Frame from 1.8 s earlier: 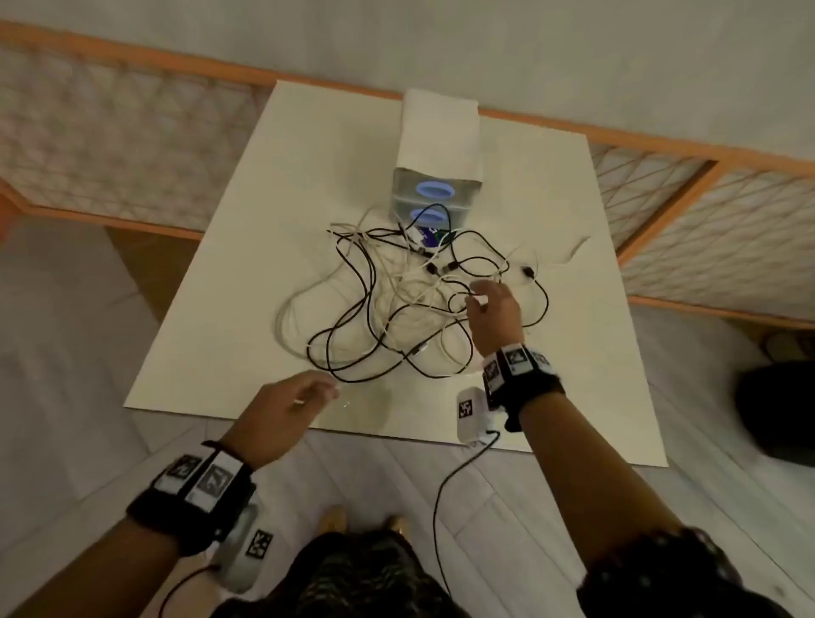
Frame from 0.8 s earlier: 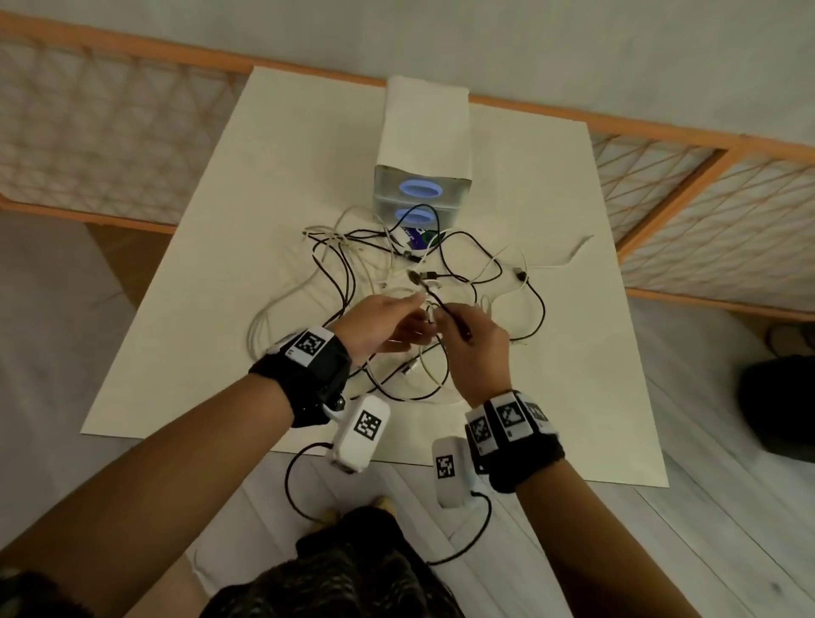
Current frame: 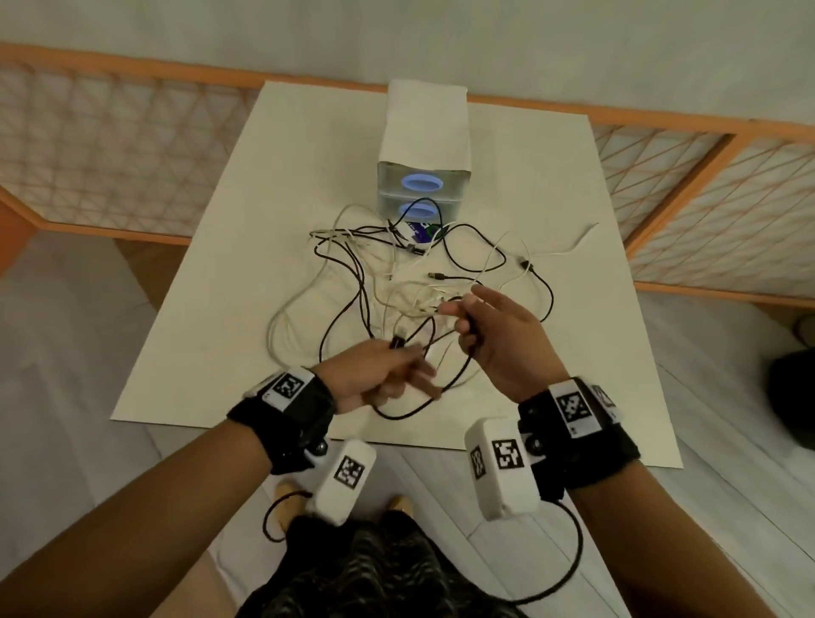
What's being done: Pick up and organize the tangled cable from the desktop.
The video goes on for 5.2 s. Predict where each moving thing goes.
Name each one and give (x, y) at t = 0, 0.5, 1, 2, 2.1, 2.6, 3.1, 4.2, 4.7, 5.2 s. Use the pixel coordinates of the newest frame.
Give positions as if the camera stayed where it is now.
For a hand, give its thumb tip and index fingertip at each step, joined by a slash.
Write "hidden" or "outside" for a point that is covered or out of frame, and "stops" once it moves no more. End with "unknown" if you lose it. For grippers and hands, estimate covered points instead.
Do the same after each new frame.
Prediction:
tangled black and white cables: (405, 293) (407, 273) (402, 285) (412, 286) (412, 286) (399, 281) (393, 288) (405, 297) (399, 311) (416, 301)
left hand: (421, 344)/(433, 374) (419, 306)/(434, 312) (413, 315)/(424, 317) (393, 287)/(409, 294) (398, 297)/(412, 304) (381, 288)/(387, 291) (385, 322)/(402, 332) (453, 305)/(464, 317) (423, 353)/(425, 381) (407, 301)/(416, 298)
right hand: (467, 296)/(467, 287) (445, 365)/(441, 359) (453, 388)/(449, 392) (439, 392)/(434, 408) (454, 408)/(449, 418) (465, 367)/(453, 371) (464, 400)/(458, 403) (467, 311)/(465, 303) (459, 323)/(451, 327) (486, 439)/(478, 441)

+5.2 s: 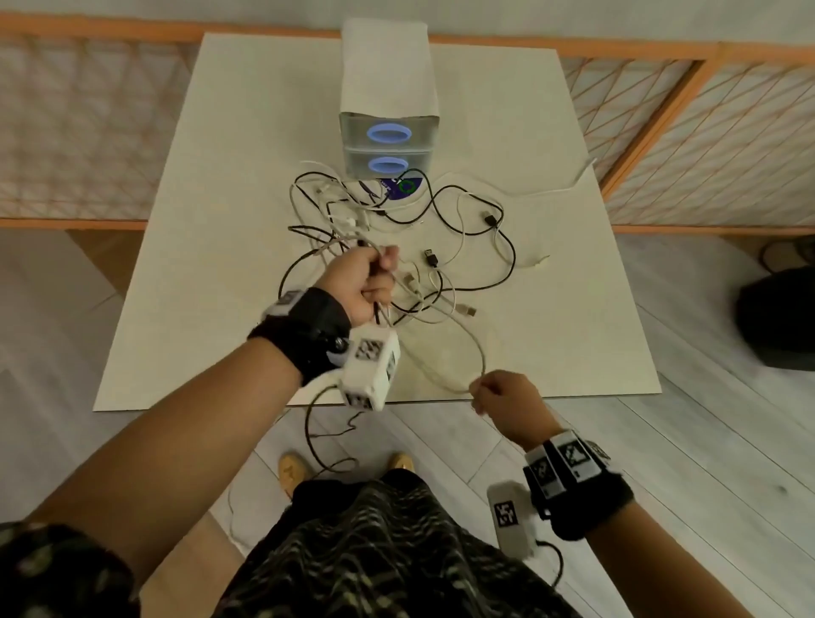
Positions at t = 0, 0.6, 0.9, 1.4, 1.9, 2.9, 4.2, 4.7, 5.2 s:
tangled black and white cables: (395, 257) (391, 266) (393, 261) (399, 263) (392, 271) (378, 284) (382, 266) (382, 253) (399, 267)
left hand: (385, 258)/(394, 254) (396, 293)/(410, 301) (362, 252)/(372, 244) (391, 282)/(396, 283) (350, 248)/(362, 249) (386, 312)/(396, 339) (403, 291)/(394, 309) (397, 245)/(427, 273) (428, 296)/(436, 292)
right hand: (476, 386)/(469, 389) (433, 289)/(425, 288) (487, 384)/(476, 391) (395, 316)/(399, 300) (473, 387)/(471, 398) (458, 322)/(463, 302) (435, 225)/(430, 231) (435, 258)/(418, 265) (439, 337)/(437, 326)

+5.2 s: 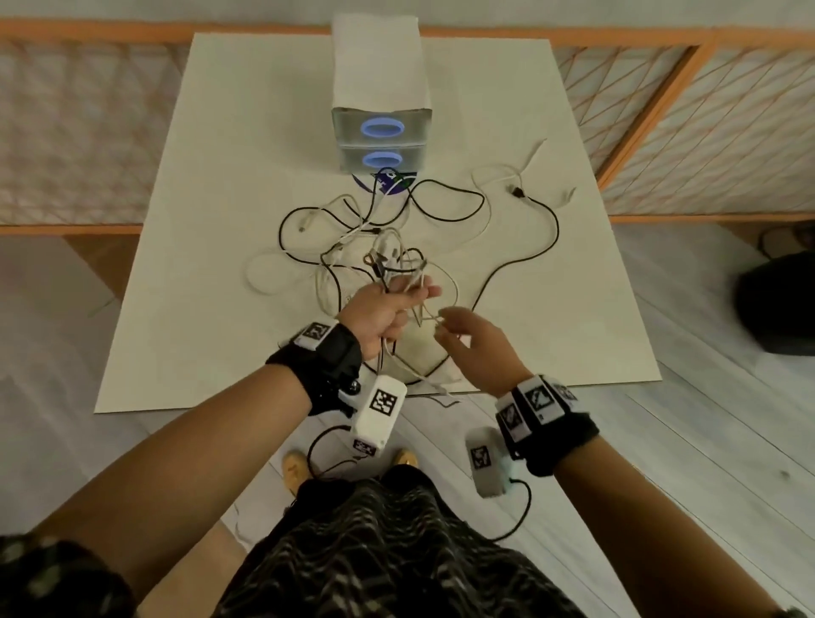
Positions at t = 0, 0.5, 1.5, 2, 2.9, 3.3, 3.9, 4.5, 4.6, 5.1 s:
tangled black and white cables: (395, 261) (393, 263) (380, 250) (386, 264) (371, 267) (394, 255) (402, 259) (404, 270) (407, 272) (404, 239)
left hand: (425, 290)/(433, 284) (417, 289)/(423, 286) (385, 254)/(392, 247) (411, 277)/(423, 275) (355, 273)/(360, 305) (418, 240)/(416, 277) (423, 247)/(417, 292) (424, 298)/(412, 306) (427, 308)/(409, 331) (423, 234)/(434, 241)
right hand: (437, 330)/(435, 320) (441, 339)/(438, 327) (465, 381)/(453, 393) (446, 339)/(429, 335) (425, 298)/(431, 298) (449, 280)/(435, 284) (453, 305)/(447, 299) (475, 300)/(464, 295) (474, 273)/(464, 271) (476, 342)/(460, 341)

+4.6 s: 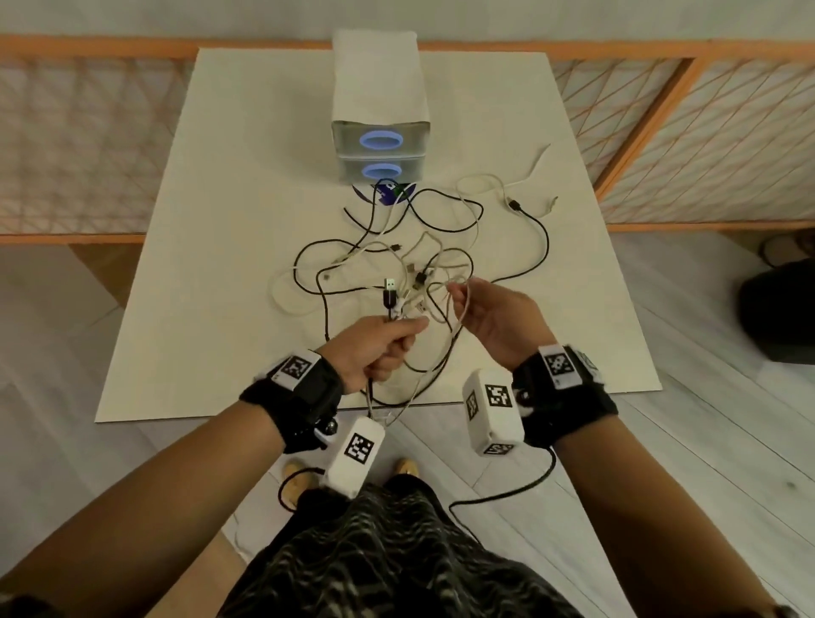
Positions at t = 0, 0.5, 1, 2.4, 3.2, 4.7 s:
tangled black and white cables: (405, 283) (402, 250) (399, 252) (398, 255) (392, 268) (382, 278)
left hand: (425, 318)/(406, 341) (420, 245)/(431, 252) (387, 253)/(394, 253) (392, 274)/(397, 273) (384, 278)/(394, 275) (366, 288)/(366, 315)
right hand: (471, 283)/(461, 282) (474, 352)/(458, 351) (467, 371)/(456, 381) (431, 349)/(424, 341) (428, 342)/(414, 348) (410, 321)/(408, 305)

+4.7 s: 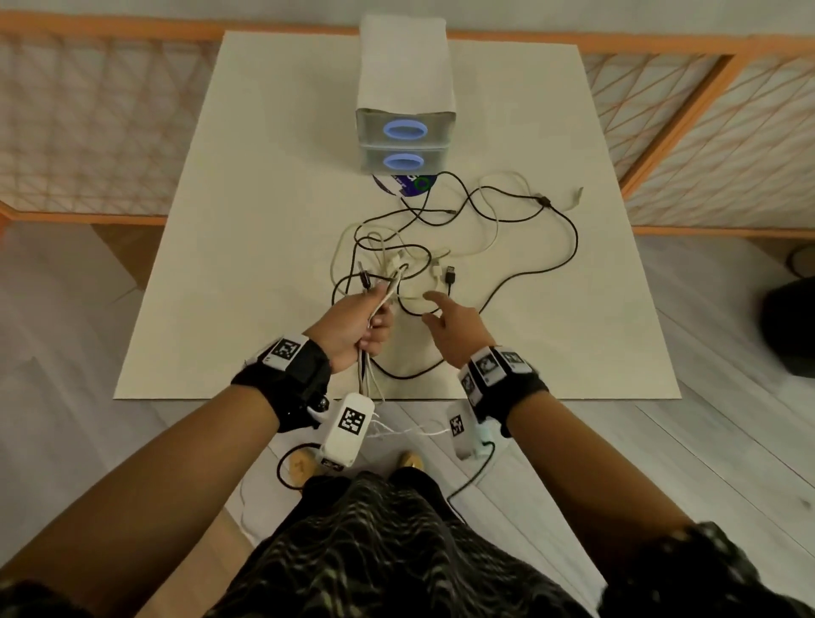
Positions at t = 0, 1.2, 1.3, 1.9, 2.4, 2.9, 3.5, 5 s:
tangled black and white cables: (401, 270) (411, 256) (409, 258) (406, 254) (411, 261) (417, 272) (424, 289) (385, 288)
left hand: (384, 280)/(383, 307) (402, 248)/(395, 275) (414, 264)/(385, 284) (405, 244)/(432, 252) (416, 262)/(423, 269) (431, 285)/(442, 290) (442, 306)/(454, 309) (378, 297)/(368, 317)
right hand: (426, 314)/(424, 298) (438, 341)/(445, 341) (453, 340)/(451, 339) (447, 334)/(452, 303) (452, 321)/(436, 333) (442, 314)/(429, 318) (441, 341)/(433, 344) (479, 426)/(469, 434)

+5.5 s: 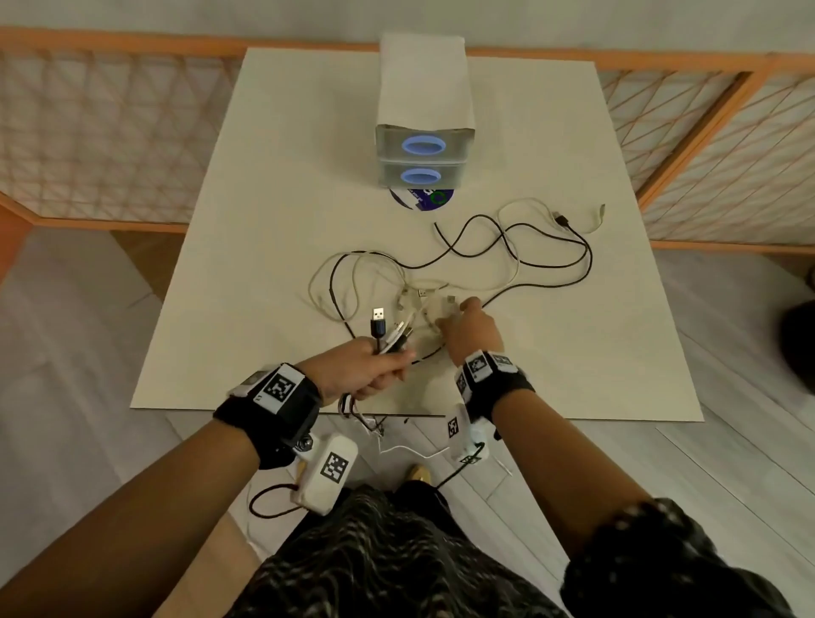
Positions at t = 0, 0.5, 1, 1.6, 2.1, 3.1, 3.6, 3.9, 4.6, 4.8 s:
tangled black and white cables: (407, 312) (410, 310) (418, 310) (426, 315) (422, 329) (424, 315) (407, 309) (406, 303) (421, 304) (429, 307)
left hand: (413, 351)/(400, 377) (421, 331)/(409, 364) (422, 318)/(436, 348) (440, 332)/(455, 377) (439, 366)/(453, 392) (457, 350)/(440, 364) (409, 316)/(385, 335) (416, 298)/(396, 313) (416, 289)/(420, 315) (438, 300)/(430, 323)
right hand: (442, 317)/(460, 315) (426, 299)/(414, 335) (454, 294)/(445, 297) (444, 313)/(433, 319) (435, 332)/(427, 342) (433, 334)/(428, 339) (462, 334)/(466, 340) (517, 306)/(519, 301) (509, 349)/(514, 347) (519, 337)/(519, 342)

